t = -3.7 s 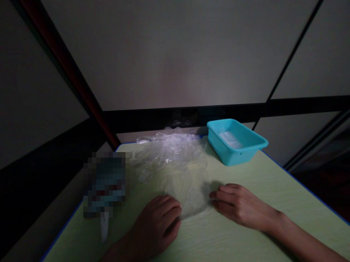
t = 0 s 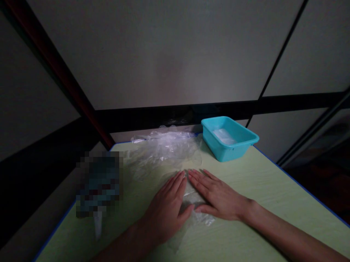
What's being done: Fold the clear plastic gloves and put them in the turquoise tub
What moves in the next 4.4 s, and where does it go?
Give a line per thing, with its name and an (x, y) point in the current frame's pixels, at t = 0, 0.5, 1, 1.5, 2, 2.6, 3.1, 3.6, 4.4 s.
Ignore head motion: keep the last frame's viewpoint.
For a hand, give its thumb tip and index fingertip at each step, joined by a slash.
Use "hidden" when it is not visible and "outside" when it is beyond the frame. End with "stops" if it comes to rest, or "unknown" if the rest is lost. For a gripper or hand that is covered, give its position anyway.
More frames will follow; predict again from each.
clear plastic glove: (188, 205) (190, 202) (185, 205) (180, 206) (182, 205) (181, 205) (181, 205) (181, 204) (177, 196)
left hand: (189, 205)/(188, 179) (194, 208)/(190, 179) (179, 217)/(178, 182) (156, 185)/(171, 185) (161, 185)/(174, 193) (162, 185)/(174, 195) (163, 185)/(174, 195) (163, 185)/(174, 195) (152, 184)/(157, 196)
right hand: (195, 216)/(187, 178) (195, 215)/(190, 176) (196, 216)/(190, 177) (210, 210)/(203, 204) (213, 223)/(222, 225) (213, 221)/(222, 228) (211, 220)/(208, 220) (206, 204)/(200, 203) (207, 200)/(197, 199)

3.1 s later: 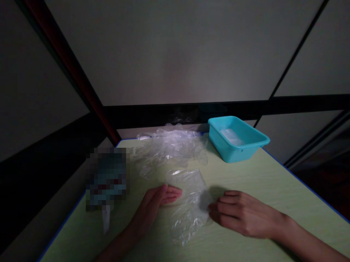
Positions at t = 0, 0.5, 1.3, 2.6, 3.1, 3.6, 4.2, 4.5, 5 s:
clear plastic glove: (188, 204) (187, 203) (184, 195) (183, 184) (185, 184) (180, 197) (179, 191) stops
left hand: (170, 183)/(180, 193) (170, 184)/(181, 194) (159, 182)/(163, 194) (159, 179)/(163, 192) (171, 202)/(178, 198) (169, 199)/(176, 196) (189, 235)/(205, 204) (198, 261)/(207, 212) (198, 258)/(205, 211)
right hand: (219, 222)/(214, 221) (213, 205)/(206, 203) (214, 200)/(203, 198) (203, 176)/(199, 169) (204, 180)/(196, 167) (205, 190)/(201, 187) (207, 201)/(206, 208) (208, 204)/(212, 211) (207, 204)/(215, 211)

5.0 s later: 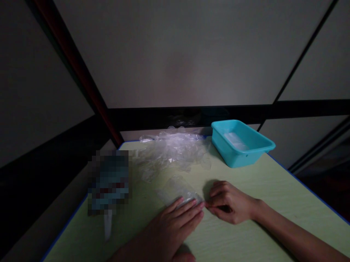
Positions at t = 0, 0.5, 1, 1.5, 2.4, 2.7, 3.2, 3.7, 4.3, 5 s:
left hand: outside/(209, 218) outside/(208, 217) outside/(209, 218) (190, 245)/(197, 202) (178, 217)/(184, 190) unknown
right hand: (210, 211)/(219, 217) (212, 207)/(207, 209) (211, 207)/(213, 212) (210, 207)/(213, 212) stops

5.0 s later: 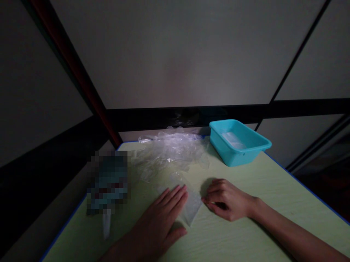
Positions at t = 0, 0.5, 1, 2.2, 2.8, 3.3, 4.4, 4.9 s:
clear plastic glove: (183, 198) (183, 198) (182, 201) (177, 194) (175, 198) (177, 199) (178, 198) (179, 197)
left hand: (182, 230)/(191, 196) (178, 216)/(183, 188) (178, 216)/(187, 190) (196, 242)/(199, 235) (192, 236)/(205, 220) (196, 246)/(211, 227) (198, 257)/(215, 236) (183, 220)/(192, 223)
right hand: (208, 205)/(214, 211) (208, 207)/(214, 211) (208, 212)/(209, 216) (193, 254)/(170, 221) (176, 202)/(165, 184) (203, 214)/(194, 211) (202, 217)/(192, 208) (199, 217)/(196, 215)

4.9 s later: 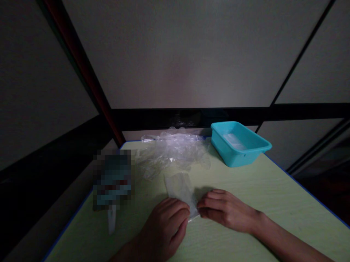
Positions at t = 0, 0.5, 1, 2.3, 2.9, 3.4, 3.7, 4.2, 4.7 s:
left hand: (185, 217)/(194, 220) (184, 217)/(192, 222) (187, 235)/(196, 212) (189, 254)/(199, 204) (195, 257)/(204, 208) (189, 246)/(200, 204) (191, 248)/(198, 216) (192, 250)/(202, 209) (195, 253)/(204, 208)
right hand: (200, 215)/(197, 213) (201, 215)/(201, 217) (207, 217)/(201, 221) (210, 218)/(212, 218) (215, 223)/(206, 223) (211, 226)/(206, 223) (203, 257)/(187, 225) (213, 251)/(199, 228) (212, 216)/(208, 216)

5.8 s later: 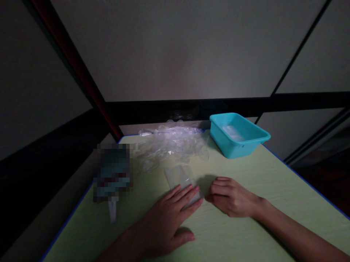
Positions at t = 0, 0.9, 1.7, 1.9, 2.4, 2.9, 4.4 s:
left hand: (194, 241)/(204, 201) (187, 229)/(198, 197) (183, 185)/(183, 193) (181, 185)/(181, 184) (175, 189)/(169, 172) (175, 188)/(170, 173) (179, 200)/(182, 179)
right hand: (209, 200)/(216, 207) (206, 206)/(204, 206) (190, 178)/(192, 172) (190, 177)/(192, 170) (192, 173)/(193, 166) (180, 205)/(177, 172) (188, 199)/(182, 178)

